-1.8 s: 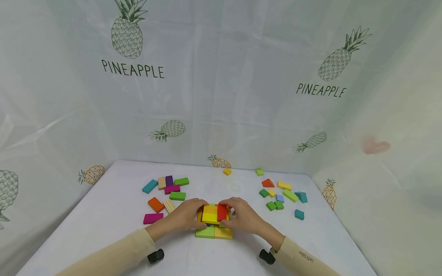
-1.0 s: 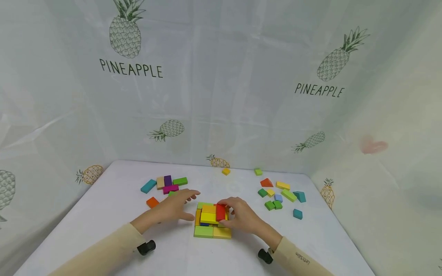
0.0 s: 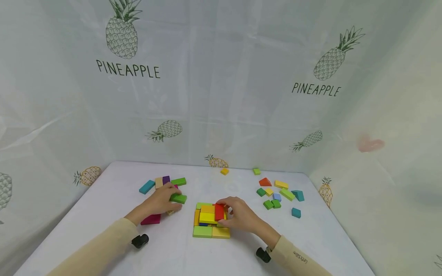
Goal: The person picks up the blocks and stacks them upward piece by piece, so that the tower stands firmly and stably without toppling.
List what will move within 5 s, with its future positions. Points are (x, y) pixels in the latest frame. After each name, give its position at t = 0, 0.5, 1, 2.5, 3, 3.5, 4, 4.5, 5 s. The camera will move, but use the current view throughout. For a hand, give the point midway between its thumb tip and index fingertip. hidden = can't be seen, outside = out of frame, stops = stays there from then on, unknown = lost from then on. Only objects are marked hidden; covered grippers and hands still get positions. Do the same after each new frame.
green rectangular block: (178, 199) (181, 202) (191, 200) (211, 212) stops
left hand: (181, 204) (185, 206) (193, 203) (212, 215) (211, 215) (211, 215) (198, 204) (171, 192) (170, 194)

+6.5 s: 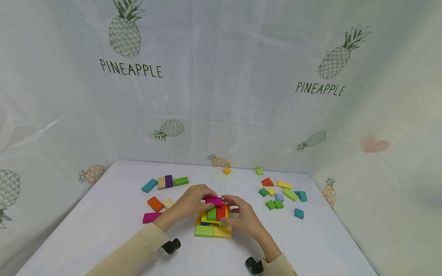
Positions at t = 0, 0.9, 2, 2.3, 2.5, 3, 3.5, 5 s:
orange rectangular block: (155, 204) (155, 204) (155, 204) (155, 204) (155, 204) (153, 205) (153, 200) (217, 212)
left hand: (216, 205) (216, 207) (192, 198) (169, 199) (159, 203) (150, 209) (150, 205) (215, 215)

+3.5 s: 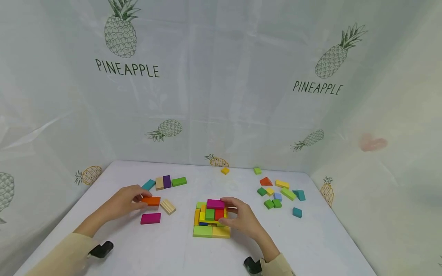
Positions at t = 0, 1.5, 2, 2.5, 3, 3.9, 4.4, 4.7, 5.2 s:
orange rectangular block: (151, 201) (215, 212) stops
striped natural wood block: (168, 205) (168, 205) (168, 205) (168, 205) (168, 205) (168, 207) (175, 203) (187, 201) (208, 201)
left hand: (148, 206) (213, 215) (213, 210) (212, 211) (203, 208) (169, 212) (176, 207) (188, 205) (209, 204)

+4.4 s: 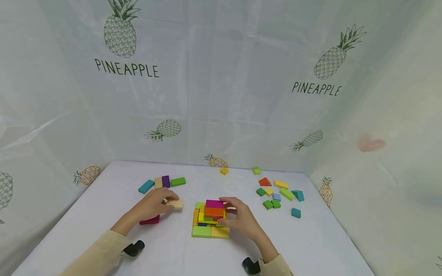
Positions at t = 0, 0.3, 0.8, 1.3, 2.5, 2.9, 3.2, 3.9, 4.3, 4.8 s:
striped natural wood block: (175, 203) (187, 201) (207, 201) (214, 202) stops
left hand: (175, 207) (187, 205) (208, 204) (213, 204) (211, 203) (195, 198) (179, 200) (152, 219) (149, 224) (149, 225)

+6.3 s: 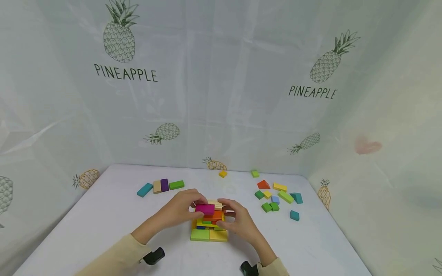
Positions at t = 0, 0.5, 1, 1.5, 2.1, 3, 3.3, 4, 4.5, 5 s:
light green rectangular block: (177, 185) (177, 185) (177, 185) (177, 185) (177, 185) (177, 185) (177, 184) (179, 188) (191, 189) (207, 198)
left hand: (206, 214) (212, 216) (213, 215) (213, 214) (213, 214) (182, 185) (177, 185) (179, 190) (192, 192) (209, 201)

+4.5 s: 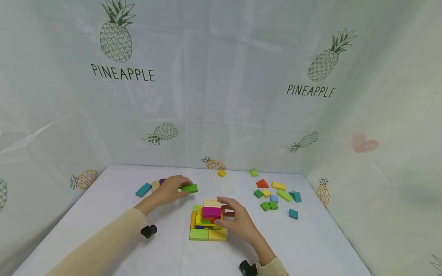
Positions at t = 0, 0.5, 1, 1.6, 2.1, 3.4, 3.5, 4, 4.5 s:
light green rectangular block: (189, 189) (206, 197) (211, 200) stops
dark purple block: (162, 181) (162, 181) (162, 181) (162, 181) (162, 181) (164, 184) (163, 184) (164, 188) (171, 195)
left hand: (190, 192) (207, 201) (213, 204) (212, 205) (212, 206) (166, 186) (165, 186) (166, 190) (169, 198)

